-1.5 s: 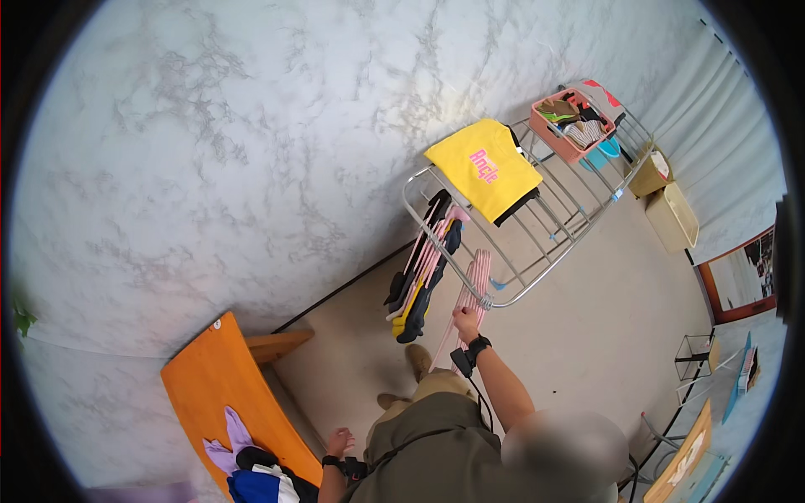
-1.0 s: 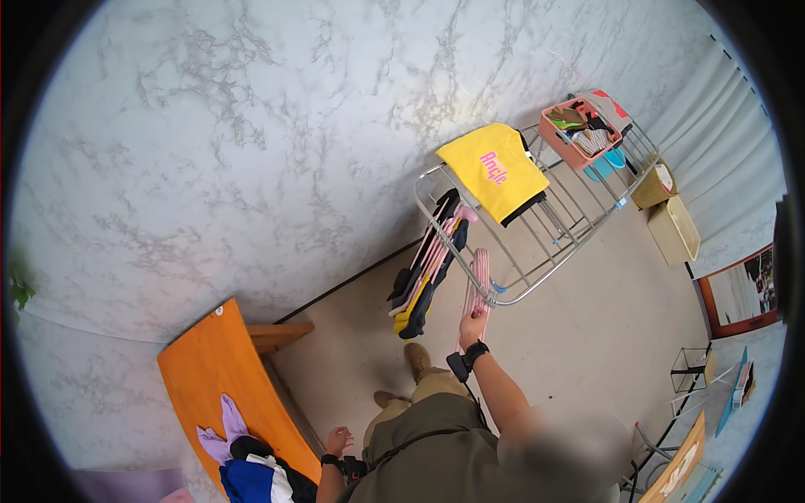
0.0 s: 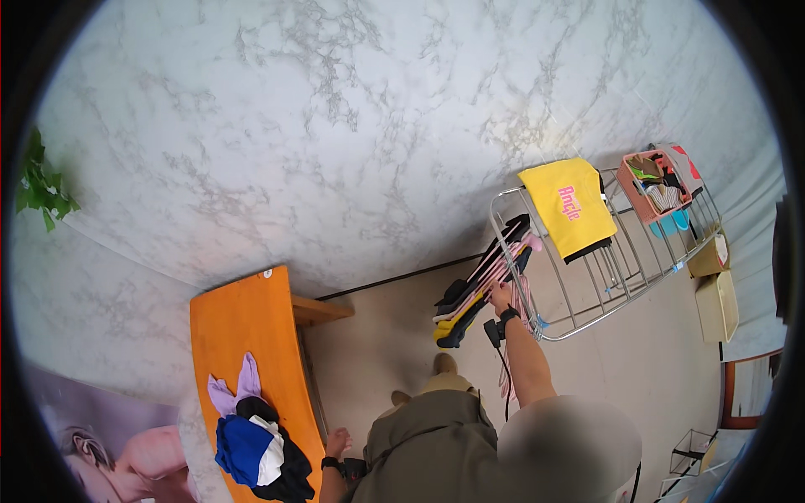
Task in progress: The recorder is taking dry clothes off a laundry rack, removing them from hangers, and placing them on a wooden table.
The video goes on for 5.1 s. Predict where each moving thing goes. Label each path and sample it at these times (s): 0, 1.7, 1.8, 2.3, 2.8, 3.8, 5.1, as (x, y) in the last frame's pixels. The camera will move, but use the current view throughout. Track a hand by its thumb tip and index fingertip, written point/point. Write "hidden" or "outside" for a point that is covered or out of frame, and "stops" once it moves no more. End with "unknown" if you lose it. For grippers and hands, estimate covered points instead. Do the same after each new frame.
dark navy shirt: (470, 317) (424, 361) (400, 371) (312, 391) (266, 424) (262, 412) (234, 430)
pink plastic hanger: (491, 290) (453, 319) (428, 335) (324, 384) (260, 401) (296, 416) (297, 395)
left hand: (345, 432)/(346, 429) (351, 414)/(347, 409) (348, 401)/(335, 390) (306, 406)/(269, 396) (252, 433)/(233, 424) (252, 424)/(219, 406) (239, 443)/(225, 443)
right hand: (493, 281)/(492, 284) (443, 323)/(437, 329) (417, 336)/(412, 344) (320, 382)/(316, 387) (261, 395)/(260, 397) (306, 420)/(310, 418) (304, 390)/(305, 394)

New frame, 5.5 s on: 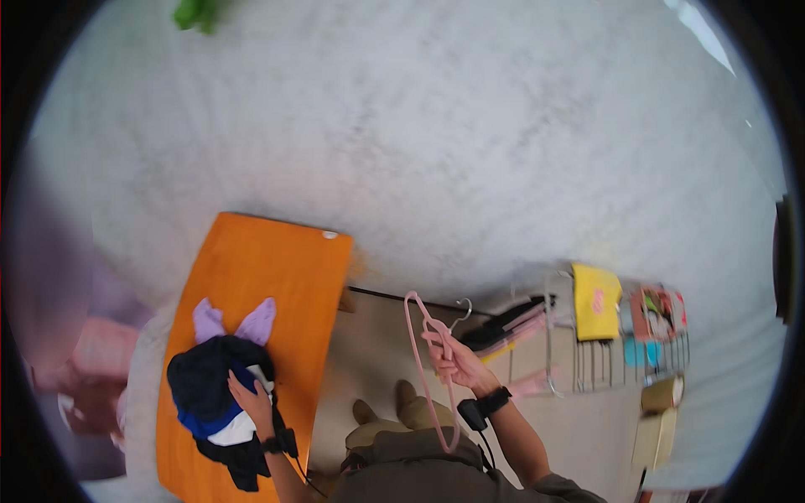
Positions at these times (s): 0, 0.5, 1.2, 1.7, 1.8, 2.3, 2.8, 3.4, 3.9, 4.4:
pink plastic hanger: (434, 365) (504, 402) (500, 375) (503, 377) (502, 377) (515, 385) (527, 376) (526, 374) (520, 385) (518, 381)
left hand: (255, 384)/(230, 372) (371, 382)/(367, 371) (393, 372)/(388, 362) (378, 376)/(371, 365) (378, 376)/(372, 366) (378, 370)/(374, 359) (381, 370)/(377, 358) (377, 372)/(373, 360) stops
right hand: (446, 334)/(427, 339) (513, 380)/(501, 386) (525, 359)/(519, 361) (516, 362)/(513, 363) (516, 363)/(512, 363) (516, 376)/(514, 377) (521, 380)/(526, 380) (512, 369)/(526, 368) (517, 370)/(529, 375) (514, 363)/(533, 370)

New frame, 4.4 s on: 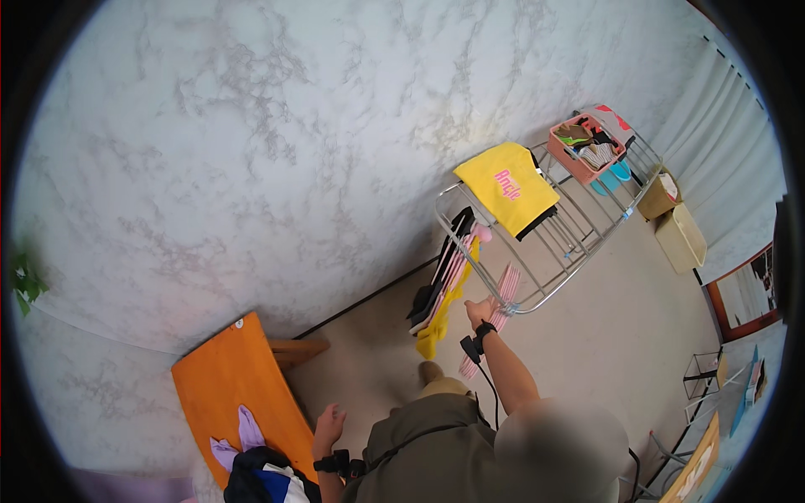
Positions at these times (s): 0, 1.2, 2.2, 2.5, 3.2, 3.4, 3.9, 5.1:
yellow T-shirt: (435, 327) (429, 329) (329, 406) (316, 423) (329, 426) (320, 432) (281, 440) outside
pink plastic hanger: hidden (449, 296) (327, 411) (301, 444) (300, 424) (299, 428) (331, 458) (330, 425)
left hand: (345, 414)/(337, 406) (338, 431)/(328, 424) (307, 443)/(261, 449) (290, 456)/(250, 462) (284, 473)/(282, 464) (290, 478)/(288, 467) (276, 458)/(248, 446) outside
right hand: (470, 302)/(495, 293) (441, 295)/(441, 299) (318, 420)/(313, 423) (292, 449)/(284, 451) (296, 406)/(295, 418) (295, 389)/(299, 403) (291, 435)/(313, 437) (318, 393)/(340, 406)

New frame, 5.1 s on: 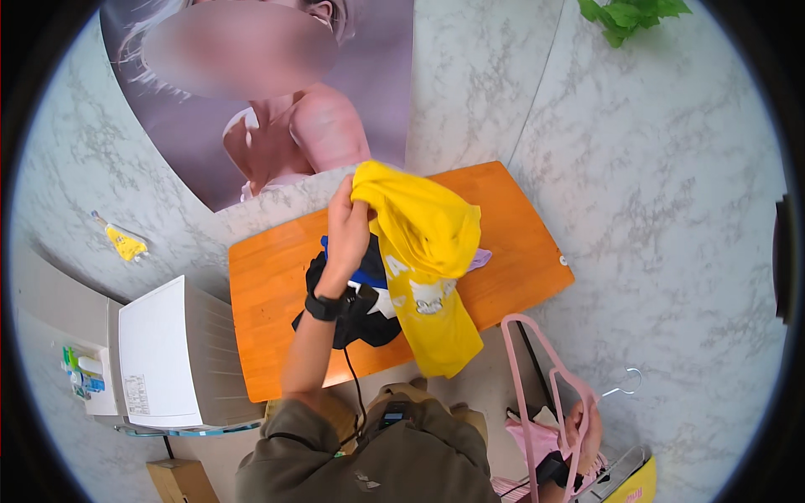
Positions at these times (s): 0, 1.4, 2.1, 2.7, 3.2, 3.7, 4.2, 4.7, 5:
yellow T-shirt: (425, 258) (444, 248) stops
pink plastic hanger: (553, 402) (537, 419) (529, 466) (539, 488) (539, 481) (527, 492) (531, 490) (531, 479) (522, 486)
left hand: (368, 190)/(378, 178) (421, 241)/(423, 233) (471, 367)/(472, 364) (475, 375)/(474, 375) (471, 370)/(469, 369) (483, 375)/(481, 375) (475, 373)/(474, 373) (467, 375)/(468, 370) (461, 378)/(462, 374)
right hand: (598, 402)/(579, 418) (561, 421)/(557, 415) (525, 476)/(526, 474) (538, 475)/(540, 476) (542, 477)/(542, 478) (529, 481)/(528, 484) (523, 487)/(522, 491) (533, 482)/(525, 488) (528, 487)/(522, 489)

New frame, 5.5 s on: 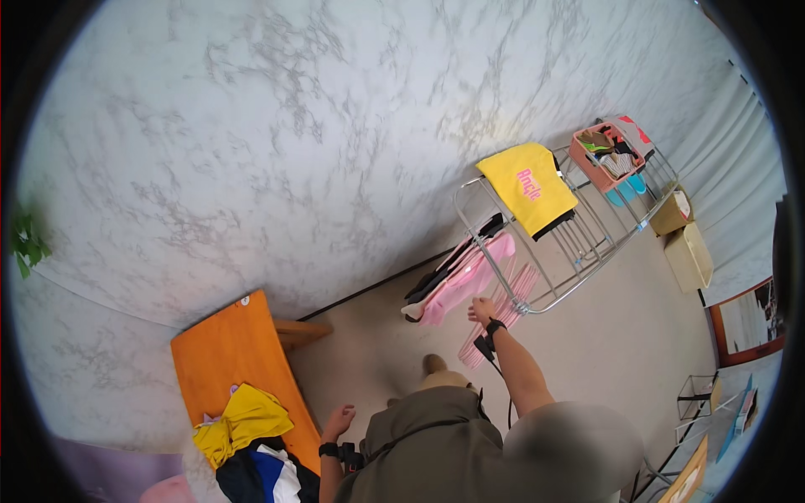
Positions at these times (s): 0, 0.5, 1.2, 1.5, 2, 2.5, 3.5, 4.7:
pink T-shirt: (465, 280) (456, 286) (425, 304) (352, 331) (316, 360) (294, 386) outside (303, 493)
pink plastic hanger: hidden (464, 270) (424, 294) (351, 328) (314, 350) (358, 394) (308, 445) (327, 439)
left hand: (353, 412)/(352, 408) (354, 426)/(351, 422) (336, 419)/(323, 416) (310, 370)/(276, 369) (265, 417)/(264, 409) (278, 429)/(256, 411) outside outside
right hand: (474, 299)/(471, 303) (465, 262)/(468, 265) (400, 302)/(401, 303) (353, 328)/(349, 326) (326, 327)/(325, 331) (318, 353)/(340, 366) (307, 419)/(339, 424) (315, 409)/(333, 418)

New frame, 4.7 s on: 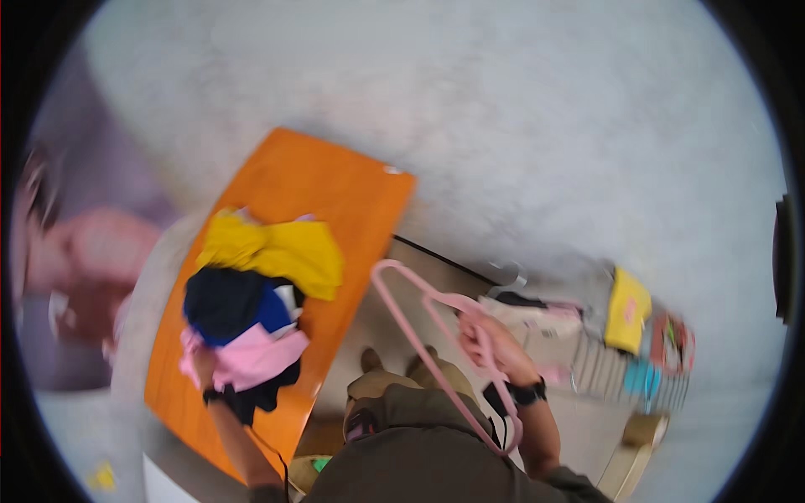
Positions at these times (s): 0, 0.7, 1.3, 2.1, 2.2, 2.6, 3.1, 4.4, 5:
pink plastic hanger: (447, 346) (516, 355) (526, 343) (520, 354) (521, 356) (523, 361) hidden hidden hidden
cream T-shirt: (535, 321) (535, 321) (535, 321) (535, 321) (535, 321) (535, 321) (535, 321) (497, 293) (447, 274)
pink plastic hanger: hidden (535, 310) (535, 310) (535, 310) (535, 310) (535, 310) (535, 310) (503, 300) (469, 271)
left hand: (194, 350)/(188, 352) (427, 329)/(429, 322) (421, 338)/(418, 328) (384, 340)/(381, 338) (388, 339)/(386, 336) (382, 335)/(380, 335) (378, 341)/(375, 344) (486, 286)/(477, 252) (378, 273)/(382, 258)
right hand: (475, 313)/(476, 333) (537, 355)/(530, 356) (544, 343)/(539, 342) (534, 354)/(527, 353) (532, 355)/(527, 355) (530, 356)/(529, 359) (534, 331)/(536, 331) (533, 298)/(532, 301) (520, 262)/(508, 265)

